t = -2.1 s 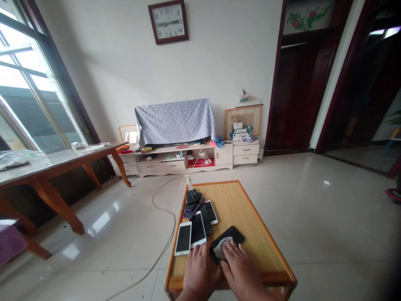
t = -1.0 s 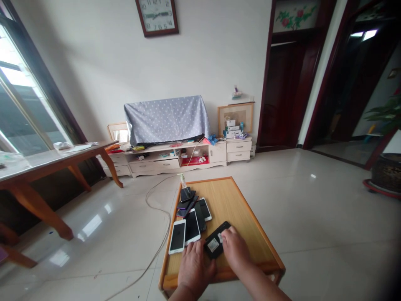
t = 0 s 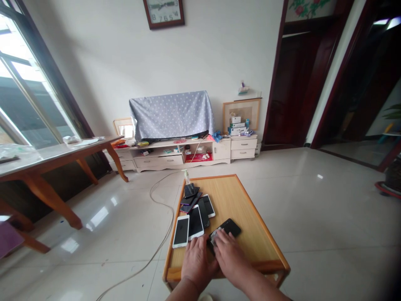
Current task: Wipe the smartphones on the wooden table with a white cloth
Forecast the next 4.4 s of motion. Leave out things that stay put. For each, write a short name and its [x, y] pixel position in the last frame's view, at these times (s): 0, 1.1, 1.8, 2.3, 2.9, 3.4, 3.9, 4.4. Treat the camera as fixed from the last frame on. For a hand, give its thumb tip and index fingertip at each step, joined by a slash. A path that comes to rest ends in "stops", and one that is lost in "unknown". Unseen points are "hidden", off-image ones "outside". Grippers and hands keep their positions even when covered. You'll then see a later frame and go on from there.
small white cloth: [218, 237] [215, 243] [235, 233] [230, 231] [213, 241] [213, 238] [213, 240] [216, 238]
right hand: [218, 245]/[213, 234] [217, 253]/[213, 242] [231, 244]/[229, 236] [226, 239]/[224, 233] [214, 252]/[211, 240] [211, 248]/[207, 237] [215, 249]/[211, 238] [213, 252]/[213, 238]

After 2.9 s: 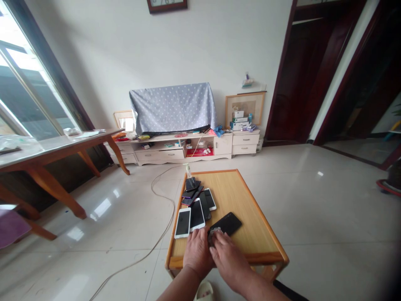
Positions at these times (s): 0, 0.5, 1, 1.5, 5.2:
small white cloth: [215, 232] [214, 230] [215, 232] [217, 230] [230, 218]
right hand: [216, 243]/[213, 232] [213, 239]/[209, 229] [217, 240]/[213, 230] [215, 243]/[215, 230] [222, 227]/[224, 217]

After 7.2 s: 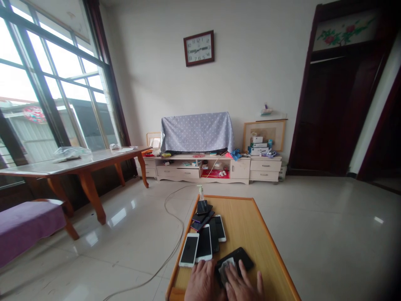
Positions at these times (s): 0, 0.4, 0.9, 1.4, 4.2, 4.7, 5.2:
small white cloth: [227, 270] [225, 266] [223, 265] [220, 261] [228, 259] [236, 263] [245, 268]
left hand: [222, 292]/[217, 267] [222, 290]/[218, 268] [220, 286]/[217, 265] [217, 278]/[216, 261] unknown
right hand: [229, 281]/[225, 267] [225, 276]/[223, 263] [221, 278]/[217, 266] [215, 278]/[209, 268] [230, 267]/[228, 255] unknown

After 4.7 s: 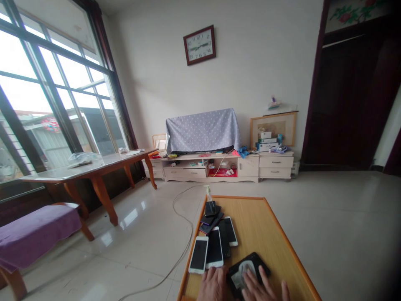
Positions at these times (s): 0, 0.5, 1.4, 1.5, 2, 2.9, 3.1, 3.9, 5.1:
small white cloth: [252, 273] [262, 278] [242, 281] [258, 267] [252, 264] [243, 271] [258, 262] [252, 267] [243, 264]

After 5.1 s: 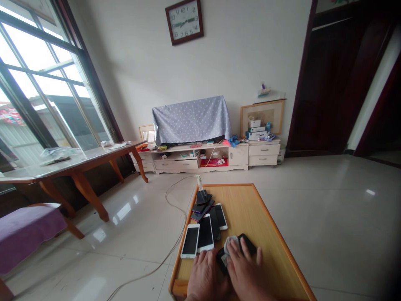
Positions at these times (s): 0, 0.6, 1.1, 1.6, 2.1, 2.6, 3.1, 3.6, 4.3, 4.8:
small white cloth: [231, 247] [225, 262] [227, 263] [230, 263] [226, 259] [223, 252] [223, 255] [228, 260] [252, 250] [252, 248]
right hand: [228, 260]/[225, 246] [223, 281]/[221, 264] unknown

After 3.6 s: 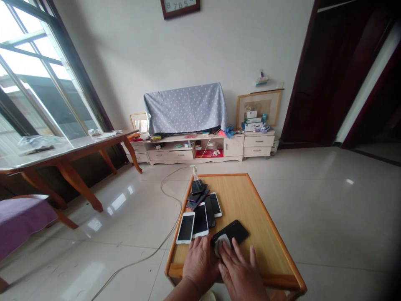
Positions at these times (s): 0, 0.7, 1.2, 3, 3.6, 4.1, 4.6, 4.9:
black smartphone: [230, 237] [230, 237] [230, 237] [241, 240] [238, 241] stops
small white cloth: [222, 244] [244, 235] [245, 233] [256, 224] [252, 231] [247, 234] [248, 235] [248, 231]
left hand: [218, 262]/[214, 240] [218, 261]/[214, 241] [218, 262]/[215, 241] [226, 239]/[226, 244] [222, 237]/[223, 241] [219, 243]/[221, 242] [218, 243]/[219, 242] [223, 249]/[217, 236]
right hand: [223, 262]/[219, 244] [238, 250]/[238, 234] [243, 243]/[240, 230] [261, 221]/[255, 220] [257, 226]/[254, 228] [253, 232]/[252, 236] [253, 231]/[252, 237] [253, 226]/[250, 229]

